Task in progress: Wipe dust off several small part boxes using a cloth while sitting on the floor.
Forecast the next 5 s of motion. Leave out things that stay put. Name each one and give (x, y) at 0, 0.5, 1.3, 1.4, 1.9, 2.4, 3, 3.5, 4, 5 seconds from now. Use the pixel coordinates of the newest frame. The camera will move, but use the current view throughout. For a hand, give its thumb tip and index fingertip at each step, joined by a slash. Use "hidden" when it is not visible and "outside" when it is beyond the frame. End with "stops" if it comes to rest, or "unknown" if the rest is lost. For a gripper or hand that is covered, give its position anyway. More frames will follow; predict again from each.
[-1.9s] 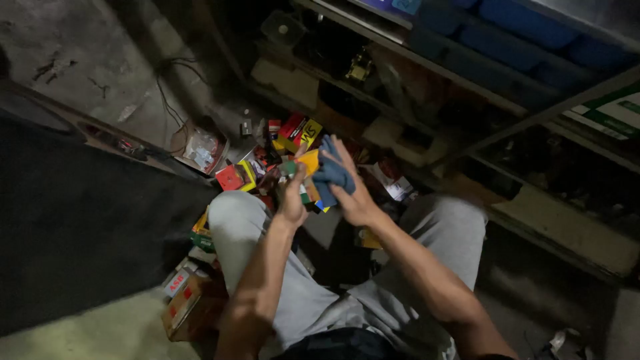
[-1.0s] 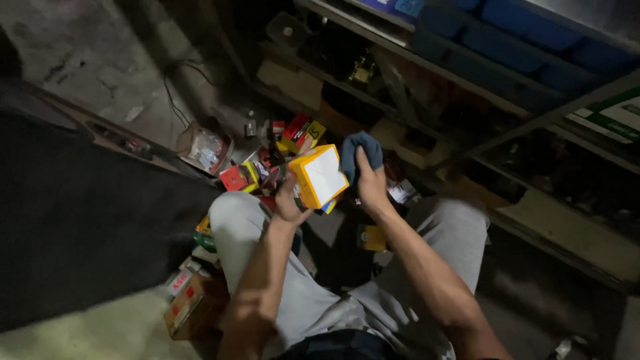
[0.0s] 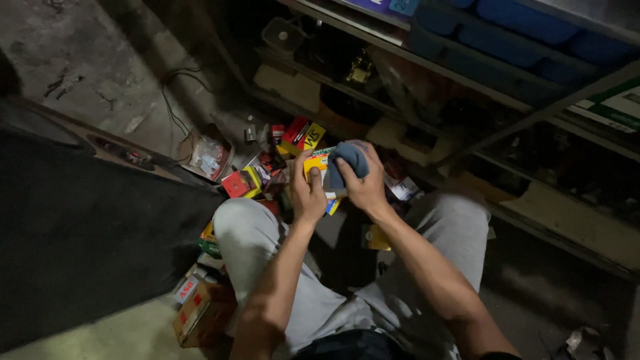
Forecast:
blue cloth: (346, 163) (336, 170) (351, 165) (359, 155) (344, 168) (355, 170) (358, 147) (329, 188) (379, 146) (345, 173)
yellow and green part box with white label: (321, 169) (313, 167) (323, 178) (327, 179) (318, 173) (328, 171) (349, 186) (315, 161) (340, 180) (324, 170)
left hand: (315, 167)/(309, 150) (281, 160)/(301, 144) (305, 167)/(313, 148) (305, 168)/(314, 148) (300, 159)/(309, 143) (347, 190)/(313, 142) (359, 214)/(330, 148) (296, 170)/(310, 143) (310, 182)/(329, 143) (301, 160)/(327, 150)
right hand: (340, 160)/(344, 147) (332, 175)/(333, 150) (344, 168)/(346, 148) (355, 159)/(353, 147) (338, 169)/(339, 146) (352, 178)/(343, 147) (358, 157)/(356, 136) (332, 206)/(317, 167) (383, 141)/(372, 138) (340, 174)/(338, 151)

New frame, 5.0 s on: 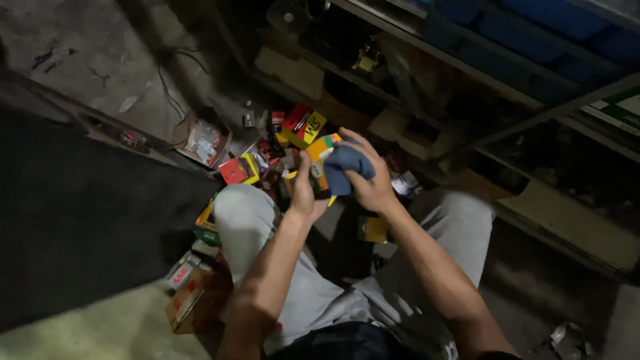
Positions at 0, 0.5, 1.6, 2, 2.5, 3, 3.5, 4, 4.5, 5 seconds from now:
blue cloth: (347, 167) (373, 144) (353, 169) (361, 152) (343, 168) (363, 144) (356, 164) (361, 159) (353, 159) (459, 183)
yellow and green part box with white label: (324, 163) (338, 173) (324, 168) (329, 162) (319, 160) (332, 166) (325, 158) (328, 160) (320, 164) (282, 153)
left hand: (301, 153)/(328, 143) (330, 167)/(331, 161) (300, 156)/(328, 143) (307, 163)/(332, 152) (316, 169)/(336, 160) (330, 175)/(336, 163) (337, 172)/(301, 137) (333, 173)/(325, 148) (305, 171)/(324, 137) (258, 170)/(263, 136)
right hand: (342, 168)/(340, 144) (369, 146)/(368, 136) (343, 174)/(348, 138) (359, 154)/(354, 136) (343, 180)/(339, 143) (361, 146)/(358, 134) (349, 167)/(355, 155) (351, 153)/(355, 132) (349, 161)/(355, 136) (386, 248)/(394, 206)

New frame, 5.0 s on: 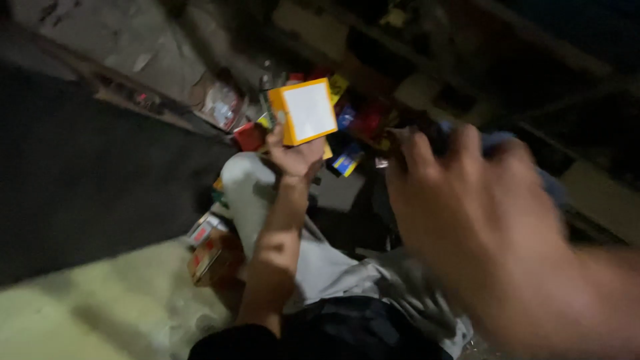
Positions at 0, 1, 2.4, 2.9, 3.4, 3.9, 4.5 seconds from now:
blue cloth: (505, 155) (444, 189) (367, 140) (403, 125) (399, 134) (377, 116) (411, 109)
yellow and green part box with white label: (303, 112) (321, 114) (343, 117) (362, 122) (352, 121) (356, 144) (362, 134)
left hand: (277, 128)/(283, 91) (298, 129)/(310, 92) (307, 109)/(350, 99) (342, 123)/(349, 103) (316, 107)/(350, 97) (324, 130)/(358, 103) (346, 128)/(325, 106)
right hand: (411, 220)/(425, 176) (377, 225)/(395, 184) (357, 151)/(356, 122) (390, 126)/(407, 97) (393, 129)/(397, 113) (373, 125)/(370, 93) (405, 104)/(407, 93)

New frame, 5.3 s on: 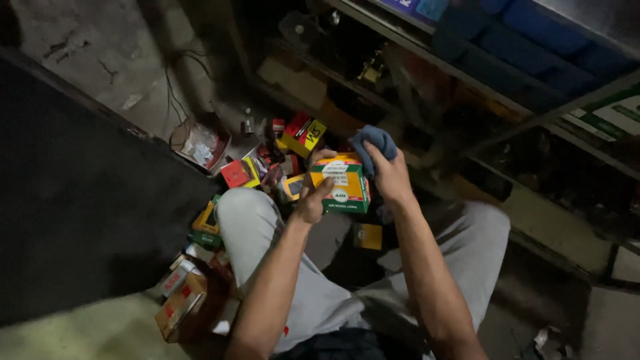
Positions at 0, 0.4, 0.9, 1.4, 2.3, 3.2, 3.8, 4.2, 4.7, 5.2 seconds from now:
blue cloth: (374, 146) (375, 164) (368, 155) (376, 164) (354, 177) (387, 170) (376, 165) (387, 171) (367, 185) (395, 169)
yellow and green part box with white label: (340, 184) (348, 184) (358, 197) (345, 186) (327, 164) (351, 165) (339, 179) (354, 176) (335, 166) (359, 160)
left hand: (331, 179)/(333, 154) (351, 197)/(329, 140) (362, 215)/(346, 169) (322, 172)/(333, 149) (319, 165)/(309, 150) (337, 184)/(332, 162) (309, 164)/(324, 152) (328, 171)/(333, 170) (313, 162)/(337, 154) (345, 178)/(336, 159)
right hand: (366, 146)/(361, 133) (370, 163)/(365, 147) (360, 161)/(356, 149) (369, 158)/(365, 143) (352, 178)/(358, 153) (381, 168)/(385, 153) (369, 164)/(368, 152) (381, 167)/(389, 153) (363, 181)/(363, 161) (394, 165)/(393, 154)

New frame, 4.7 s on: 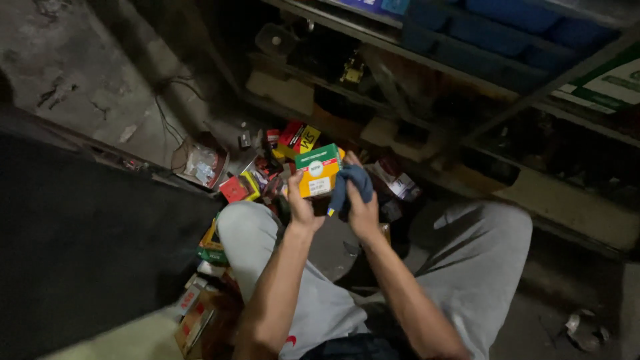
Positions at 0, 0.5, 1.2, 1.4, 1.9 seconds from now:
blue cloth: (353, 185) (381, 164) (381, 163) (379, 160) (351, 181)
yellow and green part box with white label: (320, 171) (343, 162) (344, 172) (351, 182) (326, 175)
left hand: (297, 171)/(321, 159) (330, 182)/(321, 163) (326, 179)/(320, 171) (327, 180)/(324, 162) (308, 169)/(320, 156)
right hand: (348, 182)/(346, 162) (379, 161)/(377, 150) (377, 160)/(364, 149) (375, 157)/(366, 150) (359, 180)/(363, 143)

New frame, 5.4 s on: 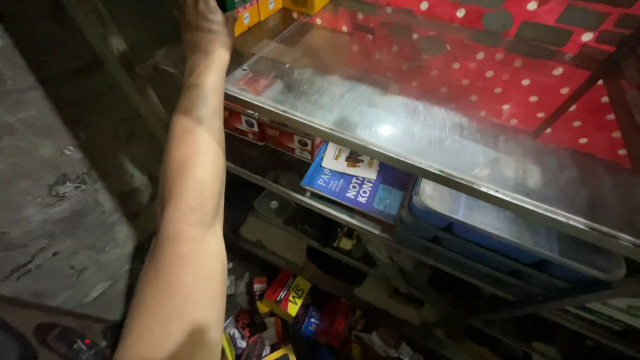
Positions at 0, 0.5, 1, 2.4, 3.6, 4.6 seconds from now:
yellow and green part box: hidden hidden hidden hidden outside (328, 345)

